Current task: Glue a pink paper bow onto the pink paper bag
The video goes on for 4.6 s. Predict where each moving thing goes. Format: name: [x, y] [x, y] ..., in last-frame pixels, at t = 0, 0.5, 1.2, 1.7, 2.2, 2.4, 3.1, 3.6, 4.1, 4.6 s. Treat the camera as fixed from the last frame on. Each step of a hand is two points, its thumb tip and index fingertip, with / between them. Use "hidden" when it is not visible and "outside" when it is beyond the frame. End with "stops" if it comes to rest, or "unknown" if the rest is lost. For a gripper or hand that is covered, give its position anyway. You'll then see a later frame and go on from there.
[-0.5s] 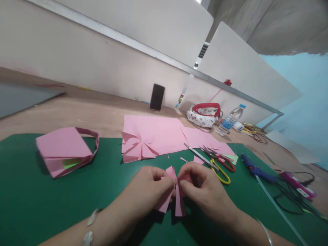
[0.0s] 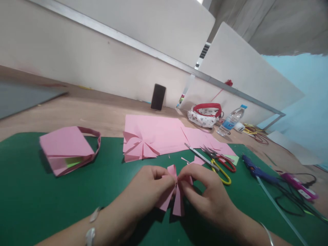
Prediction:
pink paper bow: [176, 187] [175, 187] [181, 191] [181, 194] [181, 194] [181, 196] [184, 180] [186, 172] [172, 157] [174, 164]
left hand: [180, 179]/[171, 190] [180, 177]/[171, 187] [184, 183]/[177, 198] [184, 188]/[178, 204] [182, 185]/[180, 199] [183, 186]/[178, 201] [174, 163]/[165, 175] [184, 195]/[194, 183] [175, 158]/[173, 163] unknown
right hand: [184, 181]/[180, 186] [186, 180]/[178, 181] [183, 187]/[180, 176] [183, 192]/[179, 173] [183, 188]/[181, 172] [181, 188]/[179, 172] [189, 174]/[190, 157] [188, 175]/[190, 158] [202, 152]/[208, 165] [190, 174]/[191, 165]

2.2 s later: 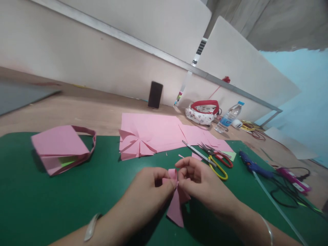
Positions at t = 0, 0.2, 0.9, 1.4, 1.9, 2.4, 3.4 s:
pink paper bow: [177, 191] [177, 192] [179, 177] [181, 168] [166, 154] [169, 161] [174, 176]
left hand: [178, 182]/[177, 195] [179, 182]/[174, 197] [170, 160]/[160, 172] [179, 191]/[190, 179] [170, 155]/[168, 160] unknown
right hand: [179, 184]/[177, 169] [177, 184]/[175, 169] [185, 171]/[186, 154] [184, 172]/[186, 155] [198, 149]/[204, 161] [186, 171]/[187, 162] [182, 186]/[182, 167]

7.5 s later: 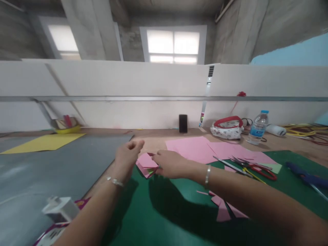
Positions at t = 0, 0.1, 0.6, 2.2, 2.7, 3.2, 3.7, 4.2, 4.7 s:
pink paper bag with green stripe: [147, 165] [143, 164] [160, 156] [186, 173] [189, 166] [191, 171] [202, 149] [199, 153] [191, 166]
left hand: [143, 142]/[141, 151] [137, 149]/[135, 151] [154, 156]/[153, 159] unknown
right hand: [157, 174]/[157, 169] [148, 172]/[149, 166] [167, 158]/[164, 155] [207, 182]/[204, 186] [207, 171]/[204, 173] [199, 174]/[197, 178] [215, 151]/[213, 160] [216, 149]/[218, 160] [211, 160]/[215, 171]

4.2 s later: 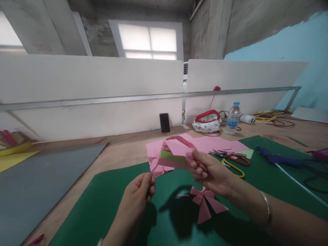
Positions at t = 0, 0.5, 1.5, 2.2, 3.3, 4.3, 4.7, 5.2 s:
pink paper bag with green stripe: [175, 154] [166, 172] [166, 182] [170, 189] stops
left hand: [158, 172]/[155, 189] [170, 188]/[165, 178] [170, 189]/[171, 189] [170, 198]/[172, 195] [180, 205]/[181, 208] [187, 201]/[187, 201] [185, 201]/[184, 201] [187, 203]/[186, 203]
right hand: [190, 149]/[193, 160] [184, 163]/[189, 174] [176, 177]/[179, 171] [172, 213]/[172, 165] [175, 216]/[167, 171] [174, 187]/[170, 165] [175, 182]/[172, 168] [174, 185]/[170, 166]

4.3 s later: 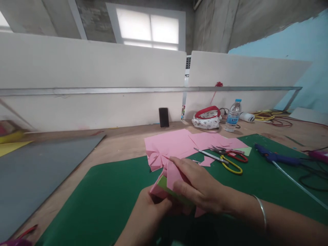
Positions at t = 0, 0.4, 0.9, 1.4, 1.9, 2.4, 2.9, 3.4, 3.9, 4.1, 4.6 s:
pink paper bow: [199, 212] [199, 212] [199, 212] [199, 212] [199, 212] [199, 212] [199, 212] [199, 212] [199, 212] [199, 212] [201, 194]
pink paper bag with green stripe: [169, 183] [169, 184] [169, 183] [173, 185] [169, 182] [162, 175] [166, 179] [174, 182] [165, 175] [164, 173] [161, 173]
left hand: [186, 196]/[186, 195] [184, 195]/[182, 195] [186, 197]/[185, 197] [180, 192]/[179, 182] [177, 185]/[177, 182] [168, 179]/[166, 174] unknown
right hand: [173, 181]/[169, 160] [174, 177]/[171, 163] [173, 179]/[169, 160] [179, 180]/[171, 164] [181, 170]/[176, 164] [180, 172]/[174, 157] [178, 181]/[180, 180] [180, 179]/[177, 175] [195, 156]/[187, 153] [194, 152]/[188, 149] [201, 184]/[199, 177]

